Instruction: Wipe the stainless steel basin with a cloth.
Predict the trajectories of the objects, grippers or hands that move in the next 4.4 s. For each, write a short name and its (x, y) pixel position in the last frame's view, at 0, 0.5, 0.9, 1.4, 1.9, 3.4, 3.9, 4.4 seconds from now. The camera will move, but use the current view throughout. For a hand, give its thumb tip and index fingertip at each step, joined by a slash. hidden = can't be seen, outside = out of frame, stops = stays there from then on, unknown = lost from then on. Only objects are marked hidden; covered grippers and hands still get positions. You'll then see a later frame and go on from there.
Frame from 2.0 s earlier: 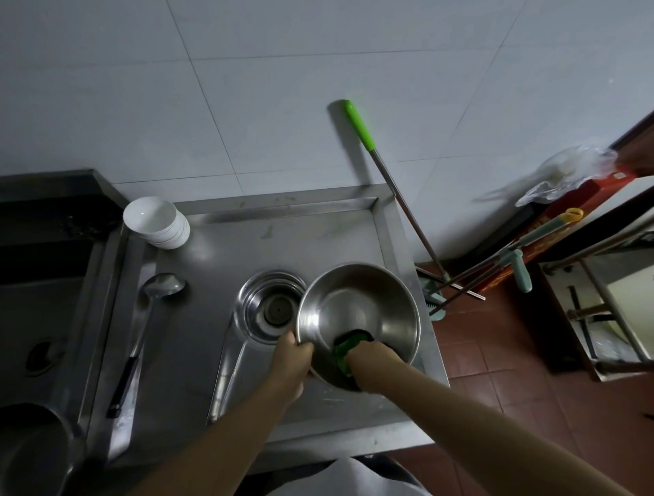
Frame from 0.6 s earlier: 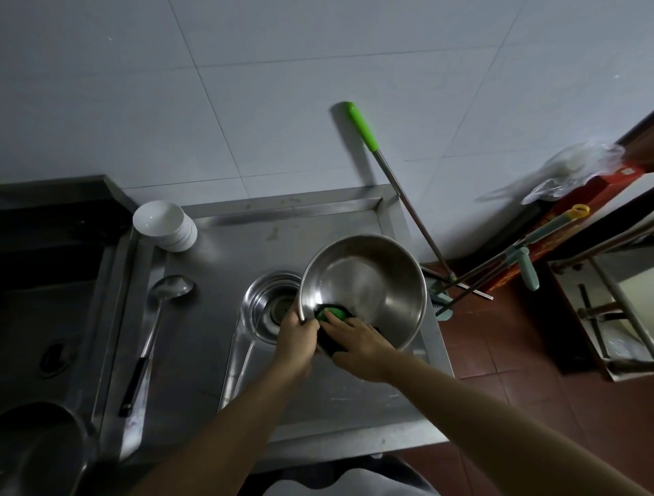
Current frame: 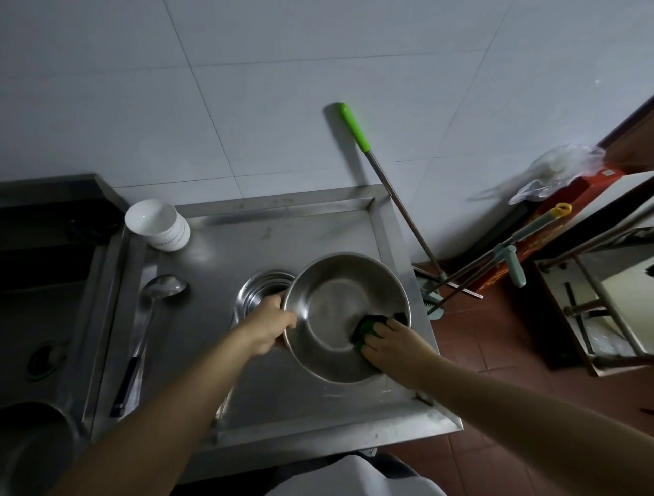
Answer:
stainless steel basin: (345, 317) (346, 280) (337, 314) (344, 281) (332, 290) (333, 303) (345, 285) (328, 308)
green and black cloth: (370, 329) (348, 318) (361, 331) (350, 318) (353, 316) (321, 352) (335, 335) (346, 355)
left hand: (292, 327)/(303, 306) (333, 339)/(333, 320) (285, 326)/(284, 315) (333, 334)/(331, 319) (283, 314)/(288, 298) (286, 332)/(289, 308) (306, 311)/(306, 301) (270, 322)/(277, 309)
right hand: (394, 369)/(379, 353) (349, 335)/(341, 329) (383, 361)/(371, 350) (359, 356)/(351, 345) (367, 349)/(356, 335) (313, 387)/(315, 346) (347, 337)/(340, 328) (361, 360)/(348, 347)

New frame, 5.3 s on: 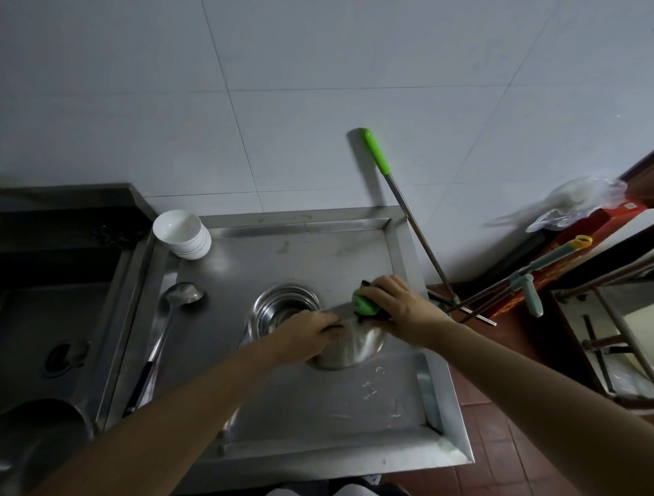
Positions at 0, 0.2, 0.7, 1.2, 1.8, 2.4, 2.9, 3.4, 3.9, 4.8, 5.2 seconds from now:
stainless steel basin: (349, 341) (342, 323) (345, 326) (333, 296) (340, 335) (339, 377) (313, 355) (321, 360) (329, 366) (309, 341) (301, 331)
green and black cloth: (366, 305) (381, 286) (355, 273) (359, 308) (372, 285) (313, 314) (333, 299) (326, 306) (306, 296) (319, 311) (310, 319)
left hand: (343, 327)/(339, 331) (336, 299)/(329, 317) (329, 272)/(340, 284) (289, 287)/(302, 287) (291, 309)/(293, 307) (293, 325)/(304, 329) (263, 332)/(277, 336) unknown
right hand: (365, 323)/(357, 291) (380, 297)/(375, 275) (351, 281)/(353, 262) (348, 337)/(350, 307) (362, 287)/(365, 274) (303, 335)/(300, 326) (332, 301)/(328, 291) (308, 343)/(304, 316) (297, 311)/(294, 299) (305, 349)/(298, 327) (311, 346)/(295, 328)

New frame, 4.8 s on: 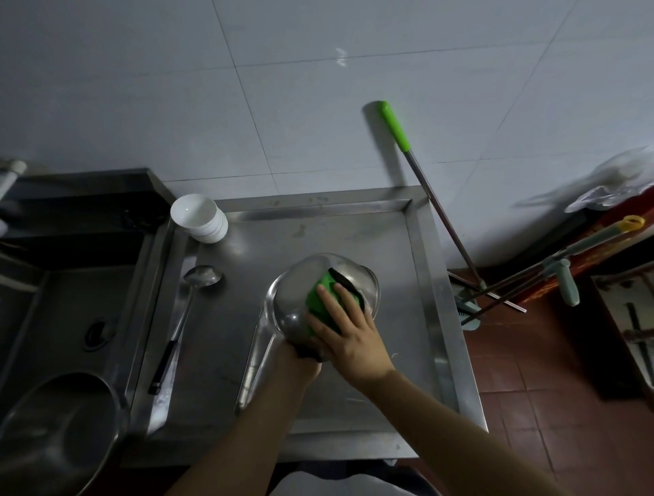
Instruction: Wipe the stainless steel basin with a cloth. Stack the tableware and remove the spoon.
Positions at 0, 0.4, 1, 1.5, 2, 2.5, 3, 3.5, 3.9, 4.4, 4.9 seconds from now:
stainless steel basin: (321, 326) (314, 316) (305, 290) (298, 285) (269, 337) (87, 393) (12, 456) (57, 444) (47, 448) (48, 441) (48, 441)
green and black cloth: (330, 297) (322, 305) (345, 316) (366, 326) (327, 342) (169, 376) (49, 403) (60, 415) (71, 404) (158, 362) (263, 326)
right hand: (316, 335)/(308, 312) (322, 332)/(306, 313) (349, 295)/(336, 281) (355, 299)/(361, 311) (312, 317)/(318, 327) (118, 355)/(149, 363) (24, 417)/(47, 394) (50, 443)/(55, 395) (57, 430)/(68, 385) (141, 380)/(160, 340) (251, 339)/(258, 316)

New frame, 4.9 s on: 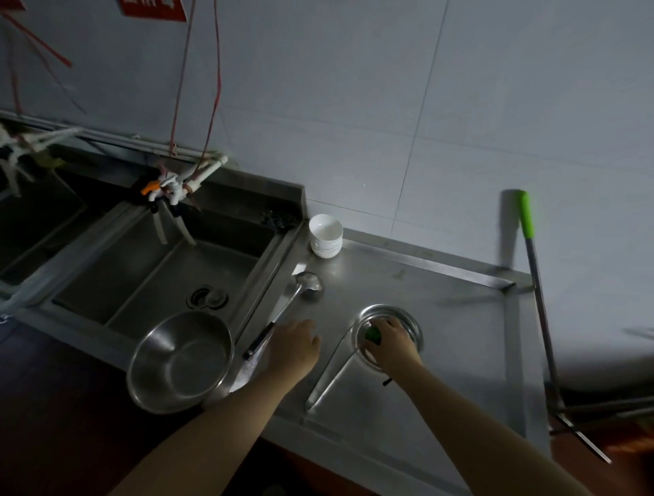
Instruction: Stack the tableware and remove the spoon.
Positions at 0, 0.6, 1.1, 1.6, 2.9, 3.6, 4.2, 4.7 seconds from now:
stainless steel basin: (181, 362) (181, 362) (181, 362) (181, 362) (239, 328) (347, 290) (359, 274) (357, 279)
green and black cloth: (373, 335) (343, 306) (321, 302) (328, 309) (294, 351) (378, 332) (364, 315) (373, 299)
left hand: (315, 336)/(311, 335) (287, 294)/(288, 291) (279, 268)/(279, 274) (284, 271)/(283, 280) (205, 312)/(214, 301) (320, 268)/(318, 260) (311, 255)/(310, 254) (308, 243)/(310, 247)
right hand: (362, 342)/(369, 326) (337, 309)/(336, 303) (307, 287)/(316, 299) (312, 283)/(322, 300) (283, 323)/(291, 330) (369, 315)/(369, 319) (365, 305)/(360, 308) (362, 279)/(368, 290)

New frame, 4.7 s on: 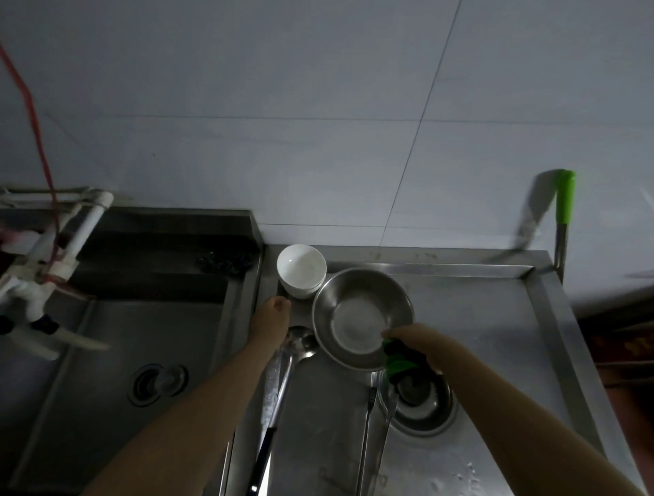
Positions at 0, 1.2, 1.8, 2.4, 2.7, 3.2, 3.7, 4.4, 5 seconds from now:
stainless steel basin: (363, 318) (363, 318) (363, 318) (363, 318) (363, 318) (364, 324) (351, 310) (312, 294) (311, 293)
green and black cloth: (404, 364) (326, 269) (376, 278) (390, 329) (393, 329) (420, 352) (399, 330) (356, 316) (380, 344)
stack of white bowls: (301, 270) (296, 267) (336, 268) (362, 310) (362, 310) (309, 279) stops
left hand: (286, 302)/(289, 304) (282, 260)/(287, 264) (322, 257)/(323, 257) (355, 292)/(359, 291) (351, 284)/(351, 299) (317, 307)/(322, 312) (307, 292)/(312, 297) (270, 282)/(276, 285) (276, 322)/(278, 315)
right hand: (379, 339)/(389, 348) (303, 264)/(324, 256) (349, 261)/(362, 269) (374, 313)/(376, 321) (374, 304)/(378, 316) (403, 325)/(411, 335) (386, 306)/(390, 316) (344, 290)/(351, 303) (365, 310)/(375, 331)

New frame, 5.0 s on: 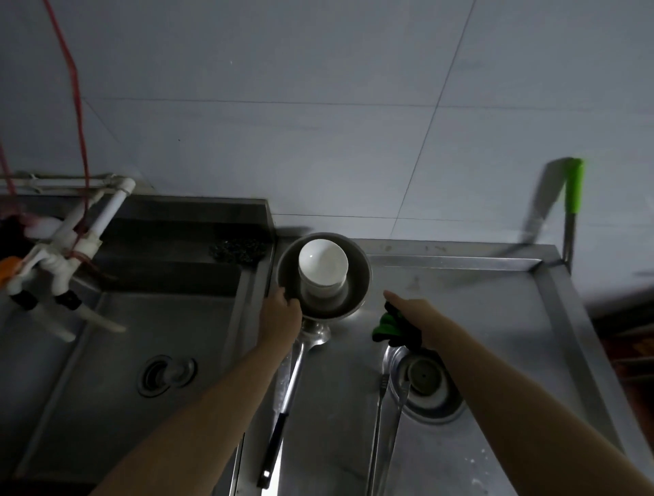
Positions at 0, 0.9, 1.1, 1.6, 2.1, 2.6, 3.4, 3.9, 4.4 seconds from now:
green and black cloth: (394, 328) (455, 463) (454, 460) (413, 436) (393, 437) (415, 433) (434, 442) (436, 467) (430, 472)
metal tongs: (387, 424) (389, 409) (381, 408) (328, 395) (308, 391) (313, 425) stops
left hand: (292, 304)/(294, 299) (397, 454)/(381, 433) (394, 456)/(377, 434) (337, 434)/(320, 419) (313, 430)/(300, 413) (400, 422)/(400, 406) (426, 455)/(416, 420) (395, 449)/(398, 447) (449, 442)/(441, 432)
right hand: (380, 294)/(389, 316) (435, 427)/(442, 436) (433, 428)/(440, 432) (409, 425)/(412, 409) (397, 420)/(398, 421) (413, 419)/(404, 416) (457, 423)/(443, 417) (482, 460)/(461, 433) (434, 483)/(442, 447)

